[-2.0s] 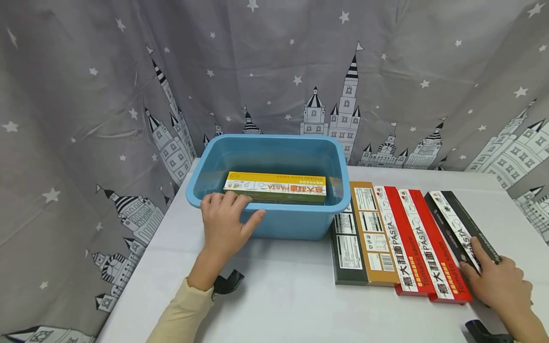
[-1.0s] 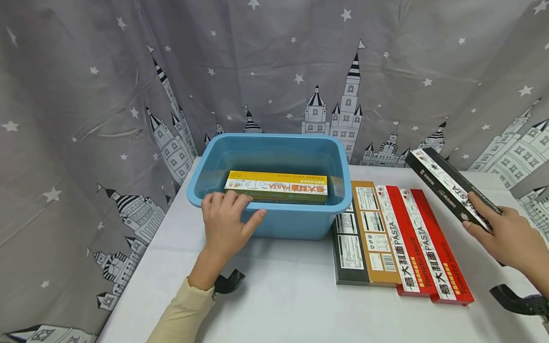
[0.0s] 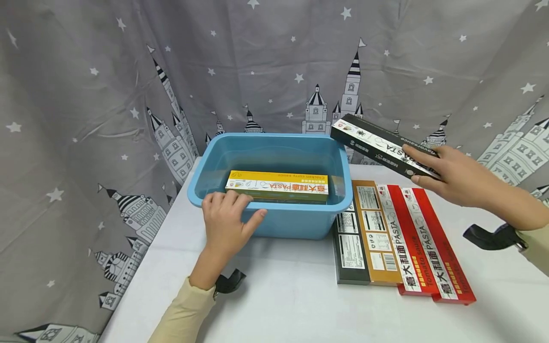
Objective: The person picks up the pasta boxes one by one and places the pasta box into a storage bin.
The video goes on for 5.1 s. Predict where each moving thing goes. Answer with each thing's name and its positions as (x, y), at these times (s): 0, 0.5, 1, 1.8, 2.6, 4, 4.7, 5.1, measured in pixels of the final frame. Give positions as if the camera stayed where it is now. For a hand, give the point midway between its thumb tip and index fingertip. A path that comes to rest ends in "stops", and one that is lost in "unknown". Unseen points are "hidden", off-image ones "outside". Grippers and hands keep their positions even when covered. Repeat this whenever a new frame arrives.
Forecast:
black pasta box: (390, 152) (342, 149) (300, 151) (276, 162) (271, 167) (276, 175) stops
right hand: (397, 167) (353, 161) (311, 158) (273, 166) (268, 172) (279, 171) (279, 166) (301, 156)

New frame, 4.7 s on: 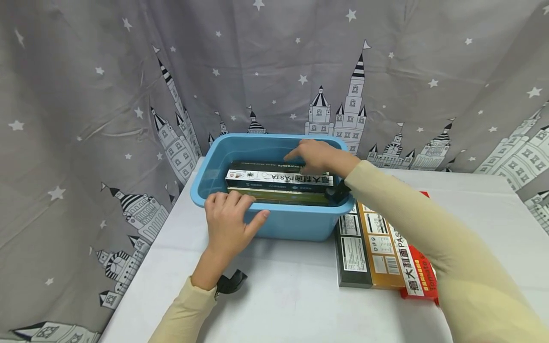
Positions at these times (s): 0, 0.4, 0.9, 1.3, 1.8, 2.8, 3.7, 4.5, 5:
red pasta box: (425, 194) (425, 194) (425, 194) (425, 194) (425, 194) (437, 235) (438, 228) (440, 223) (440, 220)
right hand: (282, 167) (304, 157) (352, 156) (396, 172) (428, 194) (421, 233) (421, 232) (424, 232) (430, 232)

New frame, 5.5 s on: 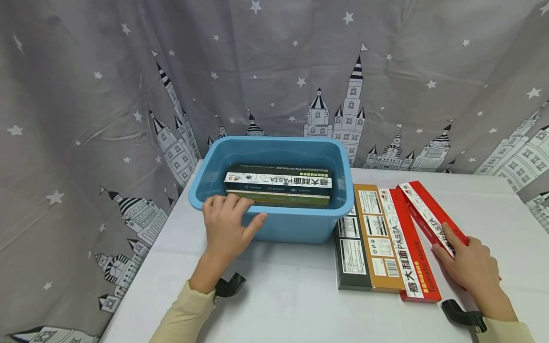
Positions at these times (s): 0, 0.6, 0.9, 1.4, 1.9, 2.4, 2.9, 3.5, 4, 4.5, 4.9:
red pasta box: (438, 227) (442, 223) (442, 218) (434, 198) (407, 174) (385, 148) (335, 146) (293, 157) (279, 159) (273, 162) (274, 163)
right hand: (431, 236) (436, 231) (438, 225) (429, 205) (404, 181) (385, 158) (335, 152) (291, 161) (274, 163) (265, 166) (268, 167)

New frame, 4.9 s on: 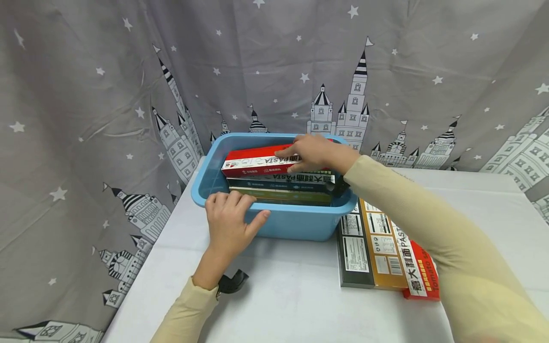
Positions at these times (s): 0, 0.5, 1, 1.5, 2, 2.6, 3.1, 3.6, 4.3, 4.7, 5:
red pasta box: (413, 259) (413, 259) (413, 259) (413, 259) (413, 259) (413, 259) (413, 259) (410, 234) (411, 227) (412, 225) (419, 222)
right hand: (271, 164) (275, 168) (280, 172) (278, 171) (316, 156) (381, 170) (398, 210) (389, 235) (389, 236) (401, 237) (406, 237)

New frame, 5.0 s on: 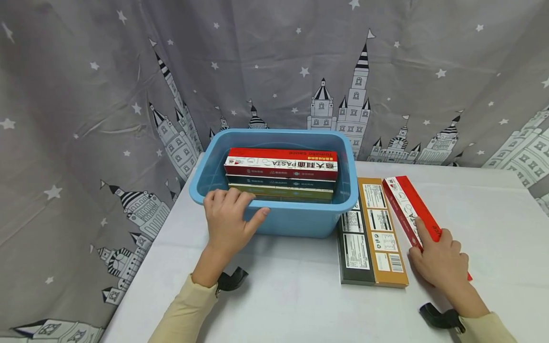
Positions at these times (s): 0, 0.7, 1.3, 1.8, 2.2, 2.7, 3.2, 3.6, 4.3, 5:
red pasta box: (421, 222) (421, 223) (425, 202) (424, 166) (396, 151) (336, 149) (296, 166) (283, 174) (269, 183) (266, 190)
right hand: (407, 234) (405, 233) (414, 210) (415, 174) (388, 159) (335, 160) (298, 172) (284, 178) (265, 190) (259, 196)

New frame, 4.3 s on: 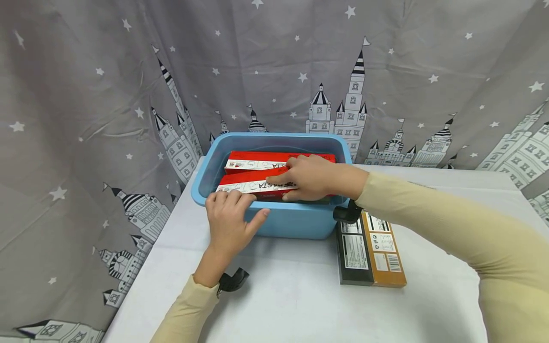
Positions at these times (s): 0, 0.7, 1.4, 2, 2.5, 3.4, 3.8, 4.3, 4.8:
red pasta box: (270, 183) (267, 190) (264, 192) (262, 195) (263, 196) (268, 200) (275, 200) stops
right hand: (265, 191) (259, 197) (261, 199) (263, 200) (263, 203) (262, 198) (271, 194) (307, 181) (364, 182)

